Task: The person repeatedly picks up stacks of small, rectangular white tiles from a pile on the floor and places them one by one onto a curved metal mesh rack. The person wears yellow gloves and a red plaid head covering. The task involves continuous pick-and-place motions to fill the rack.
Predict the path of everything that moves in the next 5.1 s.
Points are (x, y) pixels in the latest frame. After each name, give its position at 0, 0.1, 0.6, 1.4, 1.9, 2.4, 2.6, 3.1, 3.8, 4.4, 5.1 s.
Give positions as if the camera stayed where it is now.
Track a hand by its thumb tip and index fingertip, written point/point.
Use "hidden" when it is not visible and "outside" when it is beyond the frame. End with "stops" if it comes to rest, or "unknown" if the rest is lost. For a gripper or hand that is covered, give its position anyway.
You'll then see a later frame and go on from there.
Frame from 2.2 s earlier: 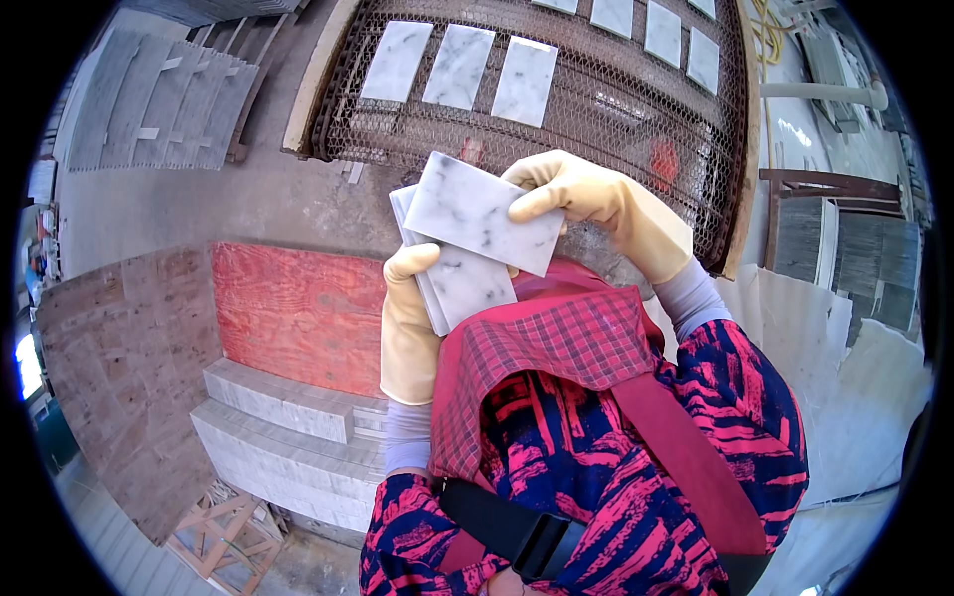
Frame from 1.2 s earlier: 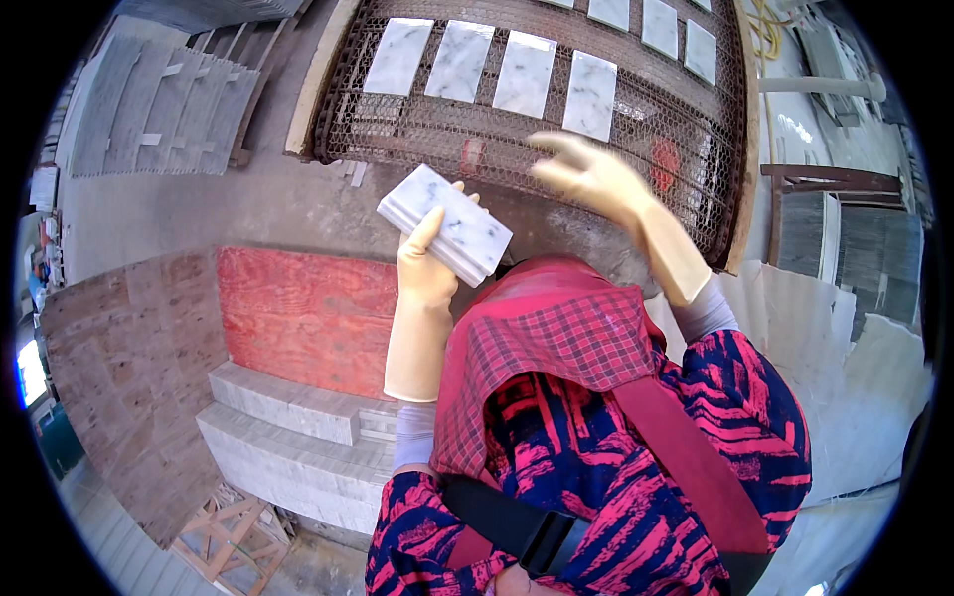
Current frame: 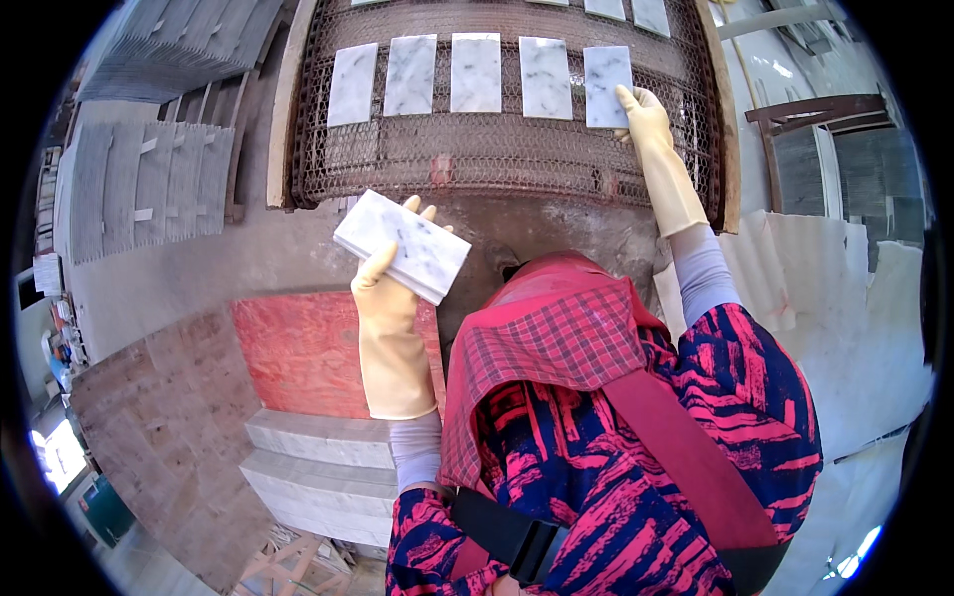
white marble tile: (402, 244) (416, 242) (442, 193) (656, 93) (654, 90) (661, 90) (660, 91) stops
white marble tile: hidden hidden (449, 258) (401, 256) (399, 270) (407, 272) (410, 264) (416, 266) (414, 271) (394, 207) (369, 182)
left hand: (386, 244)/(400, 200) (398, 243)/(416, 199) (424, 202)/(433, 191) (371, 235)/(380, 207) (371, 250)/(381, 222) (377, 254)/(384, 227) (379, 246)/(387, 216) (389, 245)/(395, 217) (388, 256)/(397, 214) (391, 237)/(415, 216) (342, 208)/(358, 197)
right hand: (616, 87)/(619, 93) (618, 90)/(628, 91) (483, 211)/(477, 214) (665, 113)/(674, 116) (633, 104)/(660, 96) (643, 105)/(668, 93) (646, 95)/(670, 82) (595, 108)/(615, 77) (476, 215)/(473, 213) (414, 218)/(420, 249) (460, 230)/(455, 241)

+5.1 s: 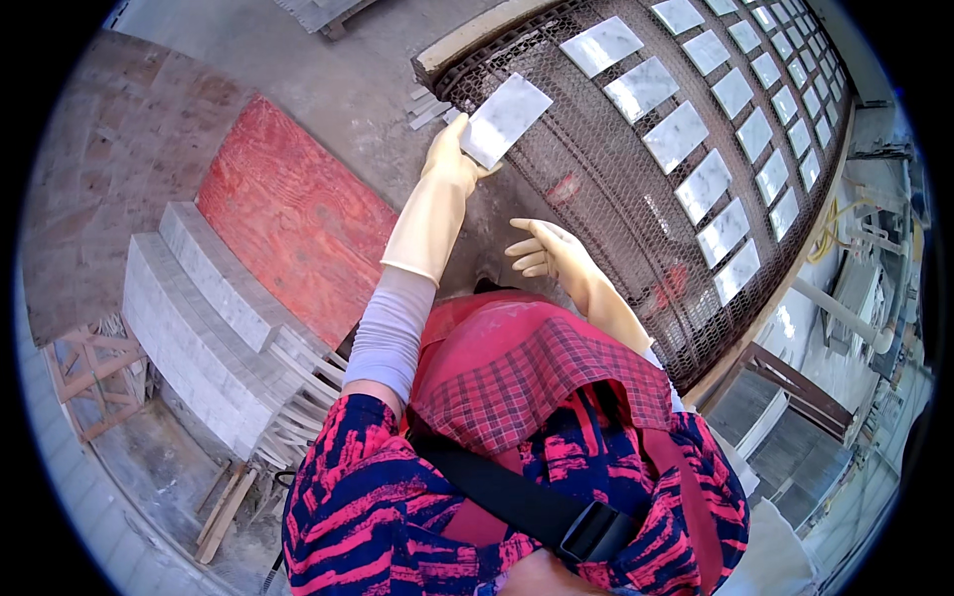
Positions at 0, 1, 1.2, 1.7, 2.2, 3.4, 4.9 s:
left hand: (463, 112)/(476, 117) (451, 118)/(461, 121) (454, 123)/(464, 125) (457, 121)/(472, 122) (437, 170)/(443, 169) (256, 377)/(230, 373) (250, 376)/(229, 372)
right hand: (534, 222)/(515, 224) (514, 238)/(500, 241) (514, 238)/(500, 241) (510, 241)/(497, 245) (500, 238)/(489, 241) (282, 327)/(289, 303) (277, 341)/(255, 321)

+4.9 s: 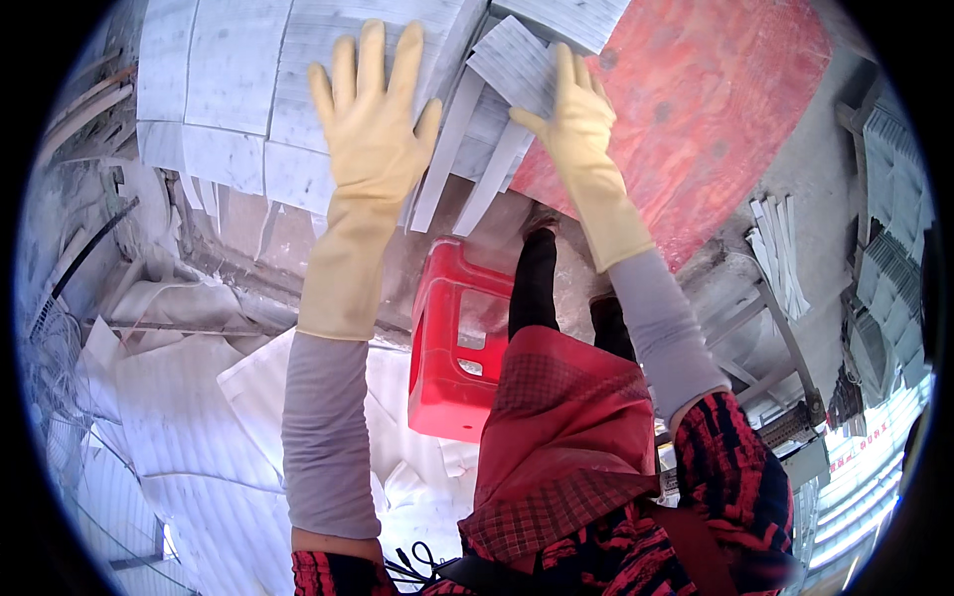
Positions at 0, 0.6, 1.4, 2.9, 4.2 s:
small stack of white marble tiles: (517, 67) (519, 85) (530, 106) (737, 457) (752, 490)
left hand: (431, 101)/(417, 26) (375, 124)/(352, 43) (368, 124)/(345, 48) (768, 516)/(771, 461) (745, 515)/(762, 488)
right hand: (521, 112)/(567, 52) (525, 139)/(550, 67) (501, 76)/(513, 61) (782, 471)/(790, 436) (736, 513)/(765, 499)

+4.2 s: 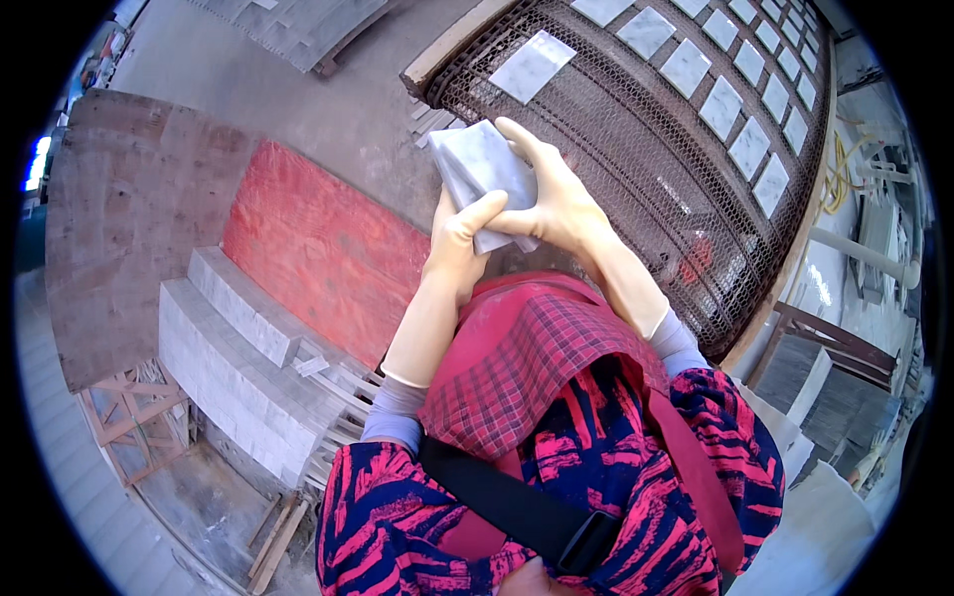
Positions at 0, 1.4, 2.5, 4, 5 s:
white marble tile: (489, 179) (549, 185) (588, 100) (627, 101) (627, 101)
white marble tile: hidden hidden (477, 186) (608, 155) (671, 142)
small stack of white marble tiles: (480, 185) (676, 187) (676, 187) (676, 187) (686, 185)
left hand: (497, 193)/(480, 156) (534, 202)/(531, 162) (448, 205)/(450, 169) (537, 176)/(538, 159) (547, 196)/(555, 181)
right hand: (492, 224)/(505, 123) (571, 192)/(564, 181) (600, 109)/(597, 109) (610, 157)/(610, 153) (666, 189)/(710, 176)

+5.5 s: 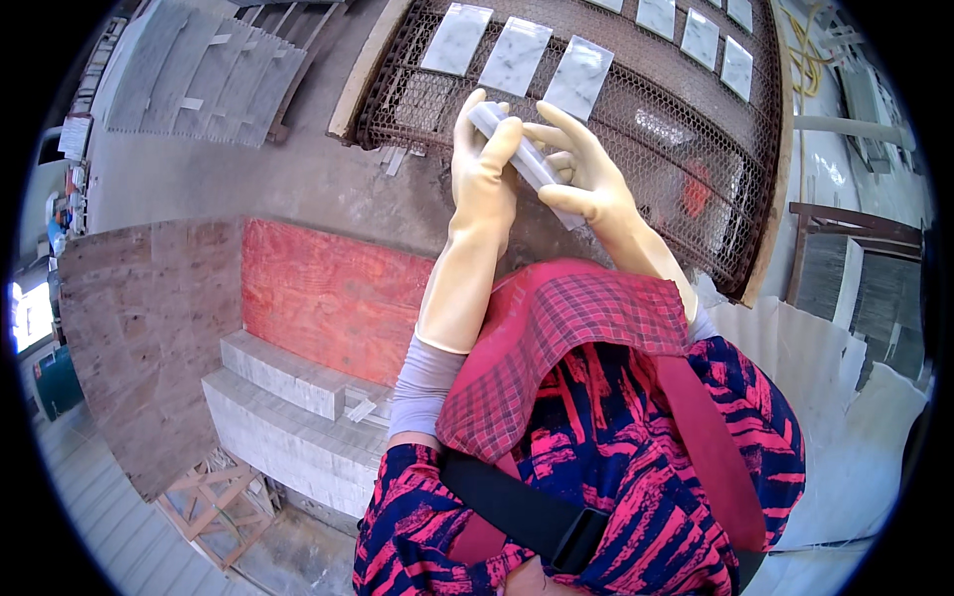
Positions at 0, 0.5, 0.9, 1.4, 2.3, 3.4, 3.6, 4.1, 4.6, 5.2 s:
white marble tile: hidden (527, 142) (520, 125) (640, 94) (707, 45) stops
small stack of white marble tiles: (528, 164) (504, 159) (491, 156) (474, 187) (487, 189) (694, 112) (745, 77) stops
stack of white marble tiles: (361, 410) (361, 410) (361, 410) (361, 410) (361, 410) (361, 410) (361, 410) (361, 410) (347, 400) (358, 389)
left hand: (513, 124)/(481, 97) (486, 134)/(454, 106) (472, 137)/(426, 103) (451, 166)/(407, 127) (473, 162)/(456, 107) (434, 206)/(443, 188) (435, 223)/(441, 208) (399, 316)/(401, 308) (359, 385)/(368, 410) (365, 391)/(371, 381)
right hand: (541, 201)/(543, 112) (530, 198)/(548, 101) (530, 162)/(548, 79) (612, 103)/(650, 88) (512, 189)/(500, 182) (671, 115)/(685, 106) (611, 107)/(618, 86) (457, 206)/(444, 187) (462, 308)/(454, 296) (442, 330)/(436, 318)

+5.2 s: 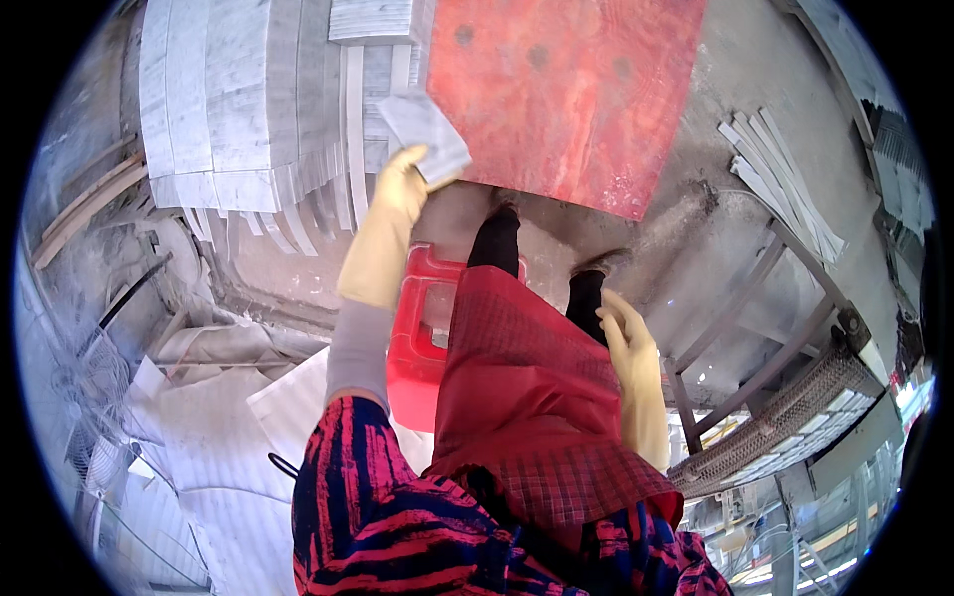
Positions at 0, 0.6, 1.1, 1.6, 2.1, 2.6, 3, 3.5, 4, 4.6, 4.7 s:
stack of white marble tiles: (426, 137) (758, 434) (785, 519) (773, 521) (769, 528) (771, 527) (773, 515) (762, 454) (755, 495) (757, 503) (758, 511)
white marble tile: hidden hidden hidden hidden hidden hidden (769, 556) (732, 517) (714, 490) (734, 542) (734, 542)
left hand: (422, 147)/(430, 136) (706, 458)/(728, 355) (748, 498)/(798, 482) (776, 495)/(772, 458) (775, 505)/(763, 476) (778, 502)/(766, 473) (769, 499)/(763, 469) (761, 446)/(751, 421) (756, 499)/(749, 463) (754, 506)/(754, 468) (754, 513)/(756, 474)
right hand: (608, 318)/(612, 294) (751, 418)/(766, 358) (791, 505)/(804, 457) (778, 528)/(797, 492) (777, 529)/(793, 496) (779, 526)/(791, 499) (775, 507)/(783, 487) (741, 511)/(736, 506) (723, 490)/(719, 489) (742, 508)/(750, 485) (748, 526)/(767, 485)

